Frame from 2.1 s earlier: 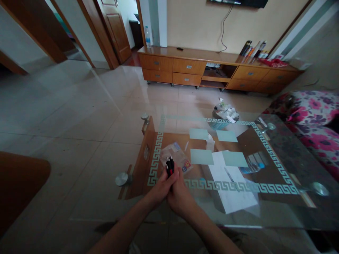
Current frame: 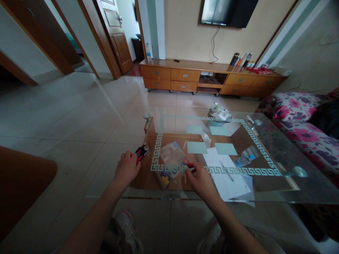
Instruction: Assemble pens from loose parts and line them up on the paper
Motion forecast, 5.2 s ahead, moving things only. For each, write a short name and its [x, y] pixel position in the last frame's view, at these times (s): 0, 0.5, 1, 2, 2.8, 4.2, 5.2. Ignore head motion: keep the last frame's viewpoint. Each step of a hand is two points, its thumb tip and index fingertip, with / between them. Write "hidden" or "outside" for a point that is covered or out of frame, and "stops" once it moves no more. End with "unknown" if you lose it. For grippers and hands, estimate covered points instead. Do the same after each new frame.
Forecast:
bundle of colored pens: [140, 153] [134, 159] stops
red pen barrel: hidden [158, 153] [171, 164] [176, 164] [174, 163] [175, 164] [176, 162]
black pen grip section: hidden [165, 149] [180, 157] [184, 163] [182, 161] [182, 162] [184, 160]
left hand: [139, 161]/[136, 160] [155, 157]/[158, 156] [174, 165]/[177, 164] [176, 166]/[178, 165] [174, 166]/[175, 164] [171, 169]/[178, 161] [171, 169]/[179, 159]
right hand: [189, 170]/[186, 165] [178, 168]/[178, 160] [183, 159]/[181, 159] [185, 158]/[187, 172] [184, 161]/[182, 161] [185, 162]/[185, 160] [189, 157]/[189, 156]

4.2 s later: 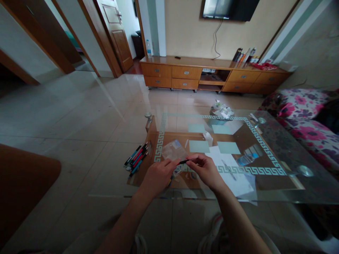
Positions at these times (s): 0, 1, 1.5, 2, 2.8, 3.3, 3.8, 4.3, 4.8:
red pen barrel: [177, 164] [178, 162] hidden hidden hidden hidden hidden [175, 162] [176, 172]
black pen grip section: [184, 162] [186, 159] [191, 156] [192, 156] [194, 154] [195, 164] [195, 171] [194, 170] hidden
thin white ink refill: hidden hidden [184, 160] [184, 159] [185, 158] [186, 158] [186, 159] [183, 151] [190, 162]
left hand: [173, 168]/[180, 161] [173, 169]/[181, 159] [173, 168]/[181, 159] [173, 169]/[181, 160] [172, 169]/[182, 159] [173, 169]/[183, 159] [174, 169]/[184, 160] [177, 163]/[180, 154] [183, 173]/[186, 163]
right hand: [188, 162]/[187, 160] [192, 156]/[191, 156] [197, 153]/[197, 151] [198, 153]/[198, 150] [201, 152]/[201, 150] [196, 158]/[194, 152] [191, 157]/[190, 158] [189, 158]/[187, 157] [193, 158]/[191, 163]

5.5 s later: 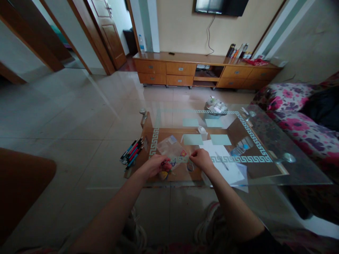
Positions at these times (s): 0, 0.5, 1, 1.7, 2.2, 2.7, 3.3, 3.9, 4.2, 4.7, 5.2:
red pen barrel: [166, 165] [166, 165] [164, 165] [161, 156] [161, 156] [161, 159] [161, 160] [161, 164] [162, 166] [161, 166] [161, 162]
thin white ink refill: [188, 158] [186, 153] [183, 156] [183, 158] [179, 162] stops
left hand: [169, 159]/[171, 161] [169, 156]/[170, 155] [168, 158]/[167, 154] [164, 158]/[165, 156] [166, 158]/[165, 155] [165, 167]/[165, 153] [162, 171]/[166, 152] [166, 168]/[169, 157] [167, 169]/[170, 161] [166, 169]/[170, 158] [162, 171]/[167, 152]
right hand: [192, 157]/[192, 158] [190, 156]/[191, 158] [189, 157]/[190, 159] [191, 156]/[192, 158] [199, 153]/[197, 151] [200, 156]/[198, 150] [197, 155]/[196, 151] [198, 151]/[198, 150] [198, 152]/[199, 152] [196, 156]/[197, 154] [195, 159]/[195, 155]

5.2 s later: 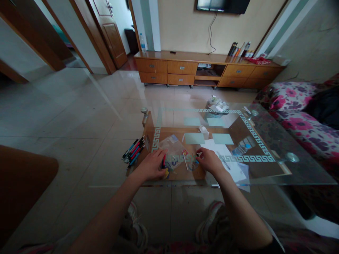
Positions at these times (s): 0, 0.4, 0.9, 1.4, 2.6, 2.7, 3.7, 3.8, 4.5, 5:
red pen barrel: [164, 160] [164, 161] [163, 147] [161, 145] [158, 150] [157, 148] [163, 150] [164, 150] [172, 159] [172, 159]
left hand: [164, 169]/[169, 151] [162, 169]/[170, 151] [163, 157]/[168, 146] [164, 152]/[167, 149] [161, 148]/[158, 147] [162, 148]/[158, 144] [168, 153]/[166, 147] [169, 154]/[167, 149] [176, 165]/[176, 159] [176, 164]/[176, 160]
right hand: [198, 158]/[197, 154] [197, 157]/[197, 154] [194, 156]/[195, 154] [195, 157]/[195, 154] [196, 159]/[194, 154] [195, 158]/[194, 154] [176, 166]/[168, 162] [176, 166]/[171, 166] [181, 155]/[179, 152] [179, 158]/[176, 157]

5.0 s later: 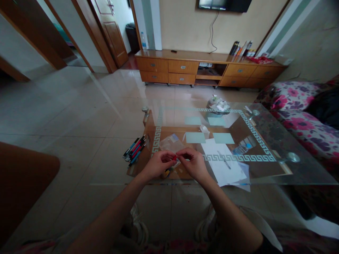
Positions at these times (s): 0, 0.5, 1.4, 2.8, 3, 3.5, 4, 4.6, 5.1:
red pen barrel: [173, 157] [173, 156] [162, 146] [163, 148] [164, 149] [168, 153] [172, 156] [173, 156] [173, 158]
thin white ink refill: [186, 157] [186, 157] [186, 157] [185, 159] [186, 159] [189, 146] [185, 149] [181, 150] [179, 155]
left hand: [177, 163]/[176, 159] [177, 161]/[177, 158] [167, 148]/[164, 144] [170, 151]/[166, 147] [170, 151]/[166, 147] [173, 157]/[172, 153] [176, 160]/[177, 154] [177, 159]/[178, 156] [178, 162]/[179, 158]
right hand: [180, 156]/[177, 156] [181, 156]/[176, 155] [197, 152]/[192, 148] [190, 164]/[188, 156] [190, 164]/[189, 157] [186, 150]/[184, 150] [187, 147]/[186, 148] [181, 152]/[178, 153] [184, 149]/[184, 150]

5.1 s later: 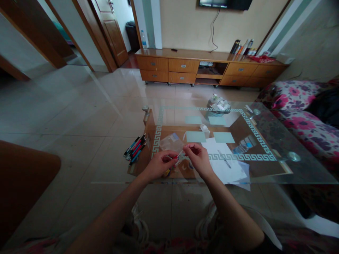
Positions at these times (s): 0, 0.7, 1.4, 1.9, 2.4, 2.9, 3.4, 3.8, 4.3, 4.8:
right hand: [185, 148]/[184, 149] [181, 151]/[181, 153] [197, 152]/[194, 149] [196, 153]/[193, 150] [196, 153]/[193, 152] [188, 149]/[190, 150] [183, 150]/[183, 147] [182, 151]/[183, 147] [179, 157]/[179, 152] [180, 157]/[179, 157]

